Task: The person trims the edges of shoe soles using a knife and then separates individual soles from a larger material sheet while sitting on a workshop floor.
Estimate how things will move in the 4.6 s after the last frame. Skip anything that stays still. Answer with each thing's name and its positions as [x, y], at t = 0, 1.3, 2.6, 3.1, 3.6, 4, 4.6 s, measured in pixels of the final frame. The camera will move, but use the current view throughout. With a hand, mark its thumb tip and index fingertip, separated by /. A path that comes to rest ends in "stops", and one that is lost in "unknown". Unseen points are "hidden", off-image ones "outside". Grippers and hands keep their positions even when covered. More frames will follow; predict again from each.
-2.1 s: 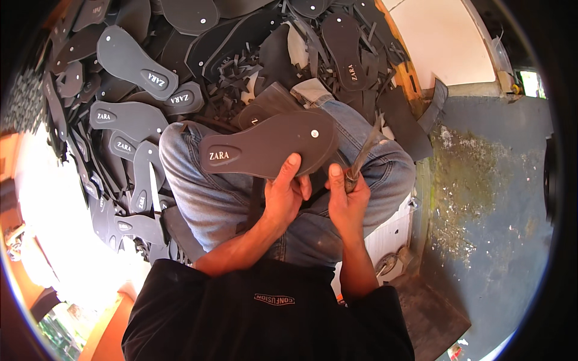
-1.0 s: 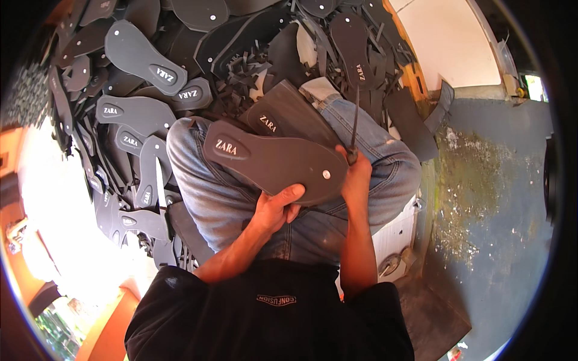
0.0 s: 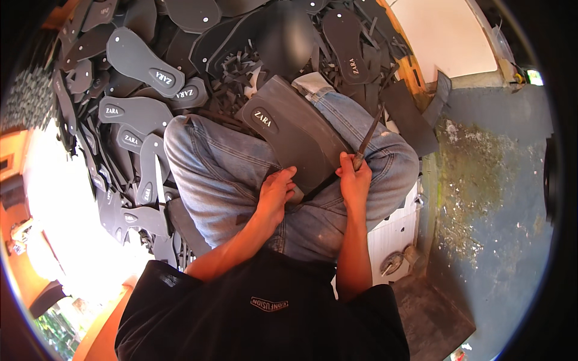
black ZARA sole: [287, 144] [252, 172] [237, 170] [228, 171] [224, 173] [224, 173] [230, 181]
dark-handled knife: [366, 143] [338, 237] [320, 215] hidden hidden hidden hidden
left hand: [293, 171]/[289, 172] [273, 199]/[278, 193] [267, 208]/[271, 203] [264, 214]/[270, 203] [263, 216]/[270, 203] [264, 216]/[270, 202] [257, 231]/[265, 214]
right hand: [344, 154]/[343, 161] [334, 242]/[335, 238] [310, 216]/[313, 207] [304, 204]/[301, 191] [305, 195]/[301, 174] [288, 178]/[290, 160] [245, 135]/[246, 124]

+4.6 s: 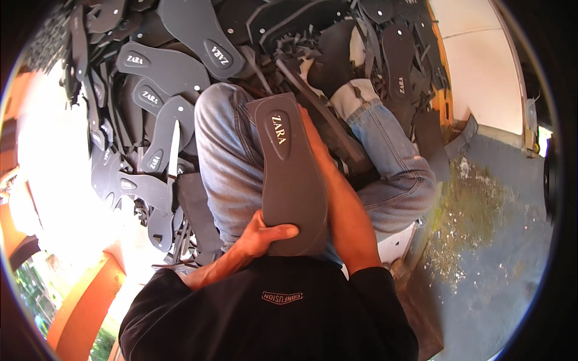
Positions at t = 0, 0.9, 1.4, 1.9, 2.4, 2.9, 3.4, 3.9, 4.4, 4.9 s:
black ZARA sole: [290, 176] [271, 217] [280, 218] [303, 199] [322, 145] [317, 154] [300, 171] [292, 214] [301, 222] [319, 141]
dark-handled knife: hidden [328, 194] [328, 192] [380, 111] [393, 196] [368, 217] [370, 147] [335, 197] [333, 175] [433, 148]
left hand: [290, 228]/[297, 211] [273, 143]/[277, 150] [293, 159]/[292, 161] [295, 121]/[304, 129] [352, 168]/[354, 166] [343, 180]/[343, 179] [324, 202]/[324, 192] [291, 136]/[291, 148] [319, 161]/[315, 164] [320, 144]/[321, 148]
right hand: [284, 121]/[285, 109] [326, 200]/[338, 213] [320, 194]/[328, 197] [358, 140]/[351, 149] [373, 198]/[371, 210] [362, 219]/[366, 231] [346, 174]/[346, 185] [326, 201]/[333, 209] [329, 181]/[334, 185] [395, 148]/[386, 157]

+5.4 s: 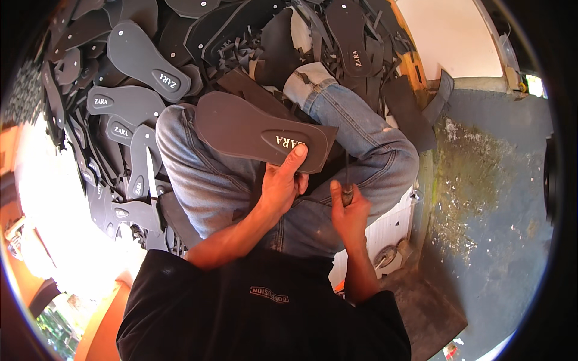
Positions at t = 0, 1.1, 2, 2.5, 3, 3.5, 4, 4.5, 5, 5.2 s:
black ZARA sole: [262, 133] [213, 19] hidden hidden hidden hidden hidden hidden hidden hidden
dark-handled knife: [348, 180] [341, 144] [364, 160] [350, 203] [336, 213] [313, 188] [269, 98] [242, 96] [245, 98] [226, 101]
long shiny knife: [152, 178] [152, 178] [152, 178] [147, 175] [143, 172] [138, 168] [193, 117] [228, 83] [239, 90] [220, 107]
left hand: [301, 145]/[304, 150] [246, 59]/[242, 49] [152, 206]/[144, 203] [165, 204]/[162, 199] [158, 215]/[162, 210] [145, 200]/[155, 197] [175, 158]/[193, 173] [173, 120]/[190, 134] [178, 130]/[195, 138] [190, 138]/[186, 131]
right hand: [333, 184]/[341, 198] [324, 163]/[327, 172] [338, 174]/[336, 178] [326, 217]/[324, 217] [318, 239]/[309, 228] [318, 220]/[308, 203] [286, 129]/[287, 129] [260, 94]/[266, 100] [253, 103]/[257, 105] [252, 107]/[249, 122]

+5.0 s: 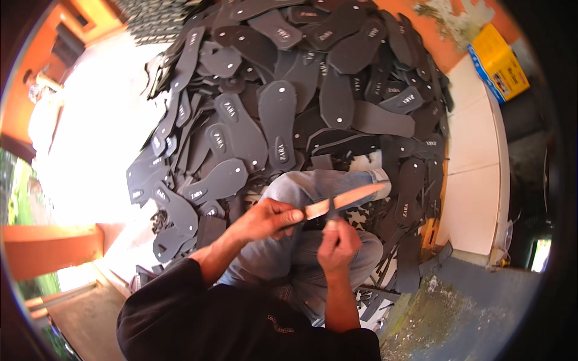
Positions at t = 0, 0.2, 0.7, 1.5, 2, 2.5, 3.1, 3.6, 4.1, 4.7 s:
dark-handled knife: [332, 211] [320, 203] [301, 205] [337, 238] [332, 241] [332, 241] [341, 249] [340, 248] [347, 247] [246, 192]
long shiny knife: [332, 204] [314, 204] [304, 198] [209, 226] stops
black ZARA sole: [176, 206] [176, 206] [176, 206] [174, 205] [163, 231] [175, 232] [160, 119] [229, 65] stops
black sheet of embossed soles: [146, 173] [146, 173] [146, 173] [146, 173] [146, 173] [146, 173] [146, 173] [151, 182] [116, 159] [193, 182]
left hand: [289, 203]/[289, 211] [289, 210]/[284, 202] [270, 210]/[267, 204] [174, 209]/[165, 213] [163, 234]/[164, 237] [182, 239]/[185, 239] [150, 140]/[145, 137] [139, 187]/[129, 194] [79, 167]/[85, 164] [204, 219]/[209, 210]
right hand: [337, 218]/[335, 219] [333, 218]/[323, 223] [315, 221]/[308, 227] [335, 253]/[332, 257] [332, 255]/[331, 258] [331, 255]/[330, 256] [332, 259]/[333, 259] [327, 263]/[337, 260] [331, 262]/[339, 259] [225, 214]/[228, 212]

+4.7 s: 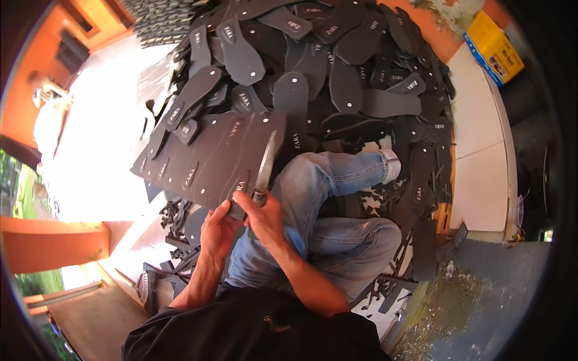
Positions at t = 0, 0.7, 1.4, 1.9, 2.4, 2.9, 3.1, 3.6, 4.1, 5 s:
dark-handled knife: [265, 171] [301, 230] [453, 261] [400, 254] [374, 257] [376, 253] [380, 260] [351, 264] [342, 263] [333, 253]
black sheet of embossed soles: [212, 158] [210, 146] [369, 169] [355, 185] [369, 188] [355, 176] [355, 183] [348, 194] [350, 194] [345, 194]
left hand: [220, 202]/[226, 193] [118, 118]/[121, 113] [261, 192]/[261, 175] [263, 195]/[272, 190] [368, 216]/[365, 224] [367, 216]/[360, 219] [353, 214]/[351, 218] [349, 224]/[343, 233] [350, 223]/[346, 227] [350, 225]/[345, 228]
right hand: [244, 193]/[246, 193] [311, 193]/[304, 189] [448, 255]/[441, 255] [382, 258]/[376, 257] [357, 261]/[352, 260] [359, 256]/[354, 255] [359, 264]/[355, 262] [330, 272]/[332, 271] [327, 273]/[329, 270] [327, 254]/[326, 256]

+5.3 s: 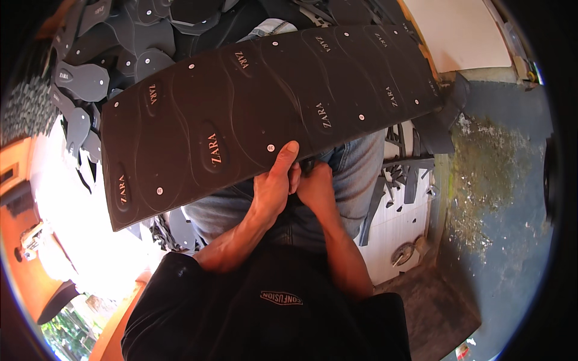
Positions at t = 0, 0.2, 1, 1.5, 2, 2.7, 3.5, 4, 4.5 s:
dark-handled knife: [306, 166] hidden hidden hidden [283, 67] [423, 125] [420, 154] [366, 202] [343, 219]
black sheet of embossed soles: [264, 108] [263, 109] [258, 108] [365, 84] [365, 84] [380, 83] [333, 106] [315, 120] [324, 130]
black half sheet of embossed soles: hidden hidden hidden [203, 149] [198, 125] [215, 117] [121, 160] stops
left hand: [293, 144]/[292, 147] [292, 144]/[293, 149] [292, 141]/[292, 160] [284, 212]/[286, 215] [133, 221]/[146, 194] [185, 192]/[179, 181] [201, 192]/[207, 167] [280, 157]/[283, 152] [281, 164]/[284, 159]
right hand: [291, 166]/[298, 165] [292, 156]/[295, 145] [283, 111]/[289, 96] [263, 81]/[269, 67] [253, 113]/[256, 119] [421, 118]/[402, 117] [386, 147]/[382, 136] [343, 212]/[339, 213] [335, 238]/[334, 232]

